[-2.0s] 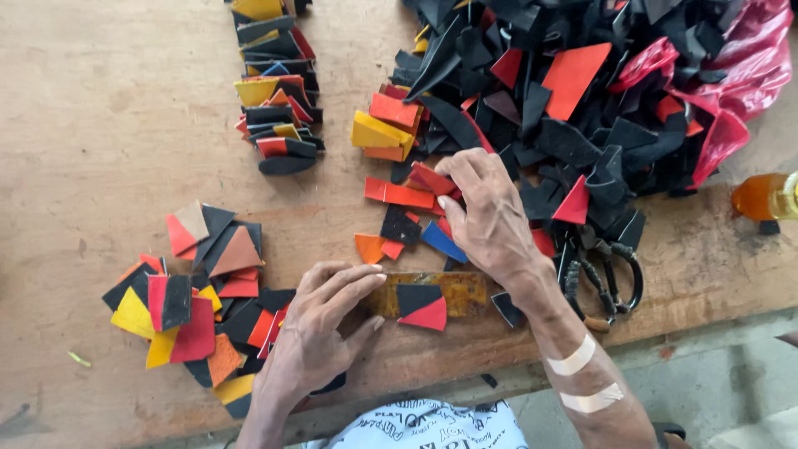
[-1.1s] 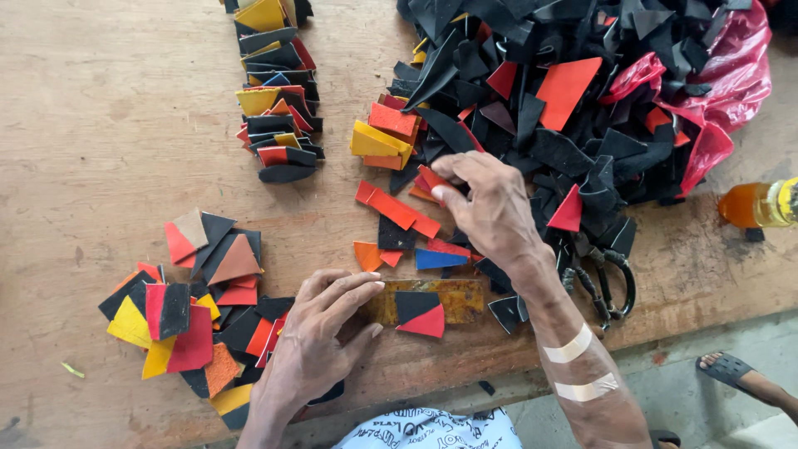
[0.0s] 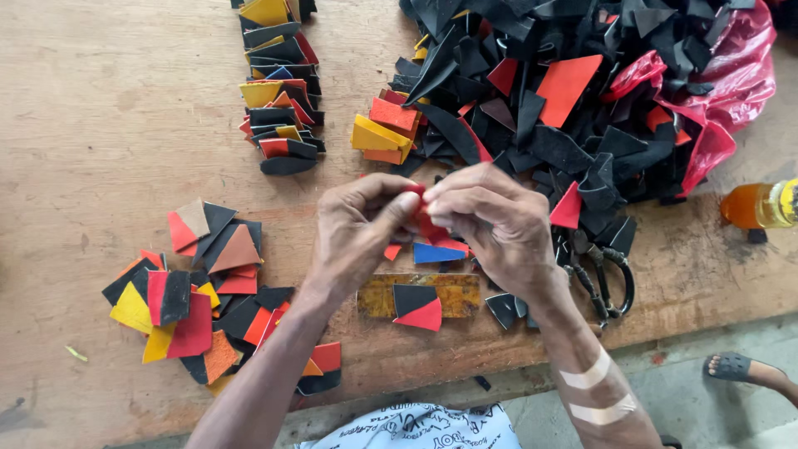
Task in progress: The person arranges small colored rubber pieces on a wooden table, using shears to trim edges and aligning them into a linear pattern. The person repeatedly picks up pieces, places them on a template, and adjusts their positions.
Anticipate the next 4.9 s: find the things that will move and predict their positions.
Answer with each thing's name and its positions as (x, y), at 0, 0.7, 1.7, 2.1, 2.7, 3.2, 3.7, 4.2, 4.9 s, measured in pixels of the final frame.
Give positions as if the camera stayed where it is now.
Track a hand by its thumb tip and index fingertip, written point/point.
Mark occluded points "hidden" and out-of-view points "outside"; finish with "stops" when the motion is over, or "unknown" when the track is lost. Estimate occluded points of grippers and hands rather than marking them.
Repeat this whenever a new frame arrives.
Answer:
crimson rubber strip: (424, 212) (417, 208) (434, 277) (416, 282) (421, 277) stops
left hand: (410, 199)/(417, 191) (401, 213)/(408, 189) (381, 215)/(369, 173) (337, 273)/(328, 239) (342, 287)/(338, 256) (423, 333)/(387, 298) (427, 331)/(396, 292) (423, 330)/(394, 282) (424, 329)/(400, 293)
right hand: (435, 220)/(434, 208) (421, 232)/(422, 188) (429, 265)/(419, 248) (412, 269)/(406, 258) (478, 242)/(471, 226) (433, 290)/(439, 271) (436, 289)/(443, 273) (444, 282)/(444, 264) (440, 293)/(442, 266)

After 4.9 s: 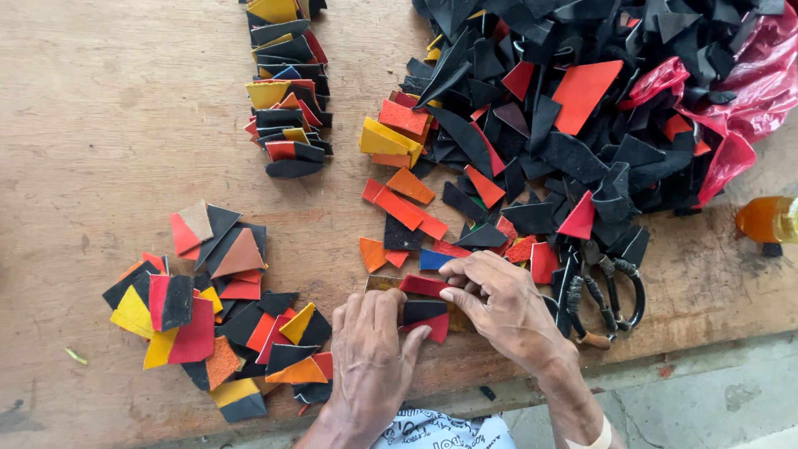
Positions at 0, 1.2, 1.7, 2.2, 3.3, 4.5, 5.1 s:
worn yellow-brown rectangular template: (426, 301) (447, 306) (456, 304) (458, 304) (428, 296) (420, 291) (415, 289)
black and red rubber square: (425, 321) (427, 316) (431, 313) (431, 313) (431, 313) (422, 301) (413, 298)
crimson rubber strip: (425, 286) (431, 283) (434, 282) (436, 284) (420, 237) stops
short red-orange rubber strip: (399, 207) (395, 205) (453, 238) (447, 254) (430, 278) (433, 276) (448, 264)
left hand: (426, 334)/(402, 298) (411, 294)/(411, 261) (411, 294)/(413, 263) (412, 289)/(415, 273) (365, 281)/(361, 254) (405, 315)/(396, 288) (404, 313)/(391, 290)
right hand: (443, 298)/(445, 271) (400, 223)/(409, 205) (464, 242)/(461, 235) (462, 258)/(458, 245) (443, 277)/(443, 267) (442, 294)/(450, 278) (460, 275)/(456, 262)

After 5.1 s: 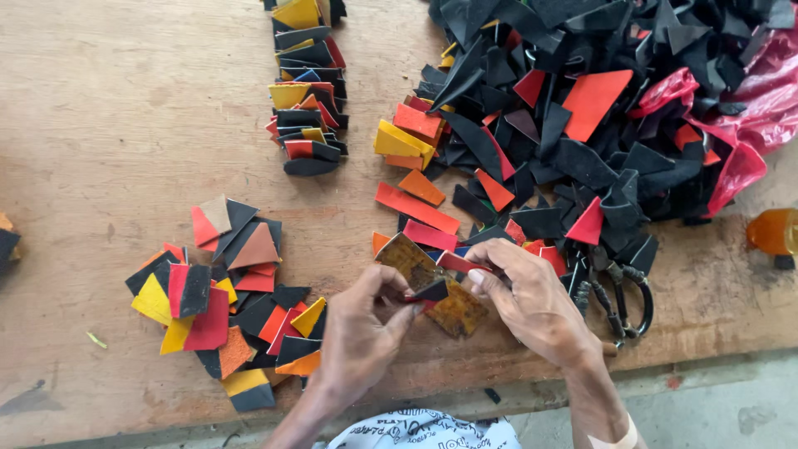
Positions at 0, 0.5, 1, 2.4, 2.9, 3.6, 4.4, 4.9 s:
worn yellow-brown rectangular template: (430, 284) (430, 284) (430, 284) (439, 284) (441, 292) (447, 291) (428, 292) (431, 289)
black and red rubber square: (426, 296) (335, 169) (326, 155) stops
short red-orange rubber strip: (463, 264) (396, 236) (332, 176) (327, 180) stops
black and yellow rubber square: (313, 319) (313, 319) (313, 319) (447, 294) (458, 305) (456, 295) (447, 298) (441, 308)
left hand: (417, 309)/(406, 286) (331, 172)/(340, 154) (260, 173)/(260, 139) (388, 293)/(400, 247) (399, 309)/(415, 249) (402, 315)/(413, 259) (407, 325)/(418, 271) (410, 324)/(414, 290)
right hand: (474, 274)/(471, 262) (397, 234)/(398, 223) (338, 172)/(346, 152) (468, 285)/(463, 277) (466, 334)/(471, 274) (475, 332)/(478, 274) (458, 323)/(448, 286) (456, 319)/(452, 274)

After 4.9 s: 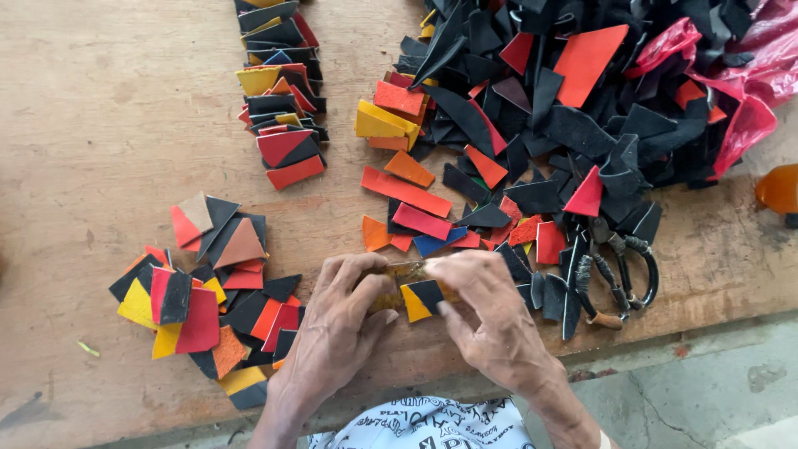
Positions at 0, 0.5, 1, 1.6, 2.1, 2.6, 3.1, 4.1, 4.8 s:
worn yellow-brown rectangular template: (411, 281) (420, 283) (421, 284) (429, 285) (436, 284) (440, 283) (432, 294) (429, 299) (426, 304)
crimson rubber strip: (421, 222) (421, 222) (421, 222) (421, 222) (424, 200) stops
red rubber trapezoid: (550, 243) (550, 243) (550, 243) hidden hidden (554, 243) (526, 216) (487, 239) (433, 279)
left hand: (392, 318)/(392, 283) (389, 319)/(392, 264) (389, 317)/(393, 266) (394, 301)/(400, 258) (394, 280)/(427, 223) (399, 318)/(410, 252) (384, 321)/(401, 264) (411, 348)/(402, 267) (412, 338)/(400, 272)
right hand: (439, 310)/(430, 264) (429, 327)/(437, 261) (434, 335)/(440, 270) (506, 231)/(500, 213) (524, 231)/(512, 220) (575, 244)/(573, 226) (537, 217)/(538, 207) (488, 252)/(484, 233) (434, 275)/(427, 262)

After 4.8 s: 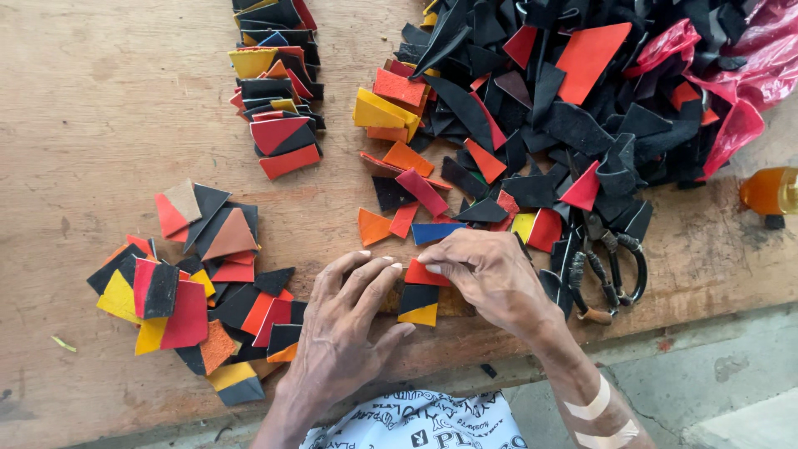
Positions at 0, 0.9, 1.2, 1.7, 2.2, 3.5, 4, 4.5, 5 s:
black and yellow rubber square: (418, 304) (418, 304) (418, 304) (414, 300) (429, 309) (281, 130) stops
red rubber trapezoid: (428, 272) (424, 266) (422, 267) (419, 272) (432, 253) (280, 155) (289, 153) stops
brown and black rubber piece: (234, 232) (234, 232) (234, 232) (234, 232) (234, 232) (234, 232) (217, 228) (238, 220) (312, 247)
left hand: (407, 331)/(397, 264) (413, 325)/(399, 265) (410, 320)/(393, 276) (416, 320)/(400, 275) (420, 321)/(417, 302) (200, 161)/(187, 120) (168, 230)/(154, 186) (190, 240)/(201, 187) (229, 229)/(207, 193)
right hand: (431, 267)/(423, 255) (451, 264)/(441, 245) (436, 276)/(433, 240) (424, 283)/(427, 265) (438, 267)/(444, 249) (293, 161)/(289, 145) (223, 251)/(217, 205) (238, 259)/(219, 197) (324, 226)/(309, 216)

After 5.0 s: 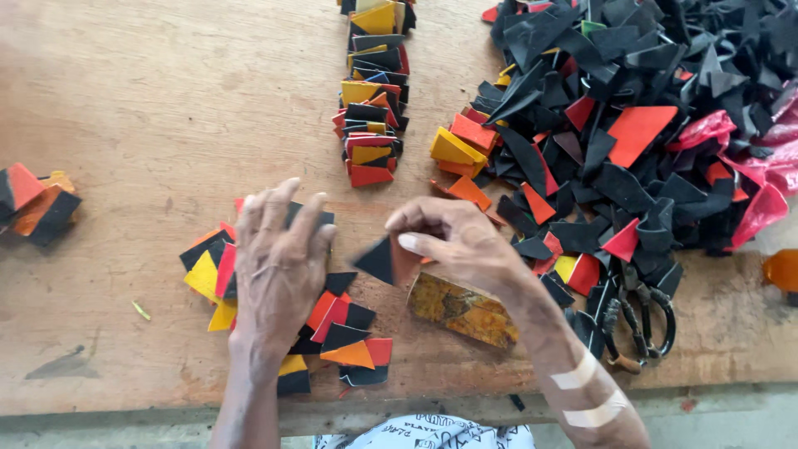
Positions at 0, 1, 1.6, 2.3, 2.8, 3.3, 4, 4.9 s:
brown and black rubber piece: (389, 259) (473, 304) (471, 311) (477, 315) (463, 311) (470, 309) (473, 316) (473, 316)
left hand: (327, 232)/(317, 200) (437, 330)/(444, 268) (434, 329)/(447, 275) (455, 355)/(451, 302) (434, 347)/(450, 276) (421, 338)/(450, 274) (423, 337)/(440, 266) (421, 290)/(433, 253)
right hand: (403, 242)/(391, 232) (463, 346)/(496, 274) (483, 356)/(505, 280) (485, 342)/(510, 282) (451, 353)/(493, 290) (445, 337)/(475, 278) (477, 350)/(499, 274) (544, 291)/(548, 271)

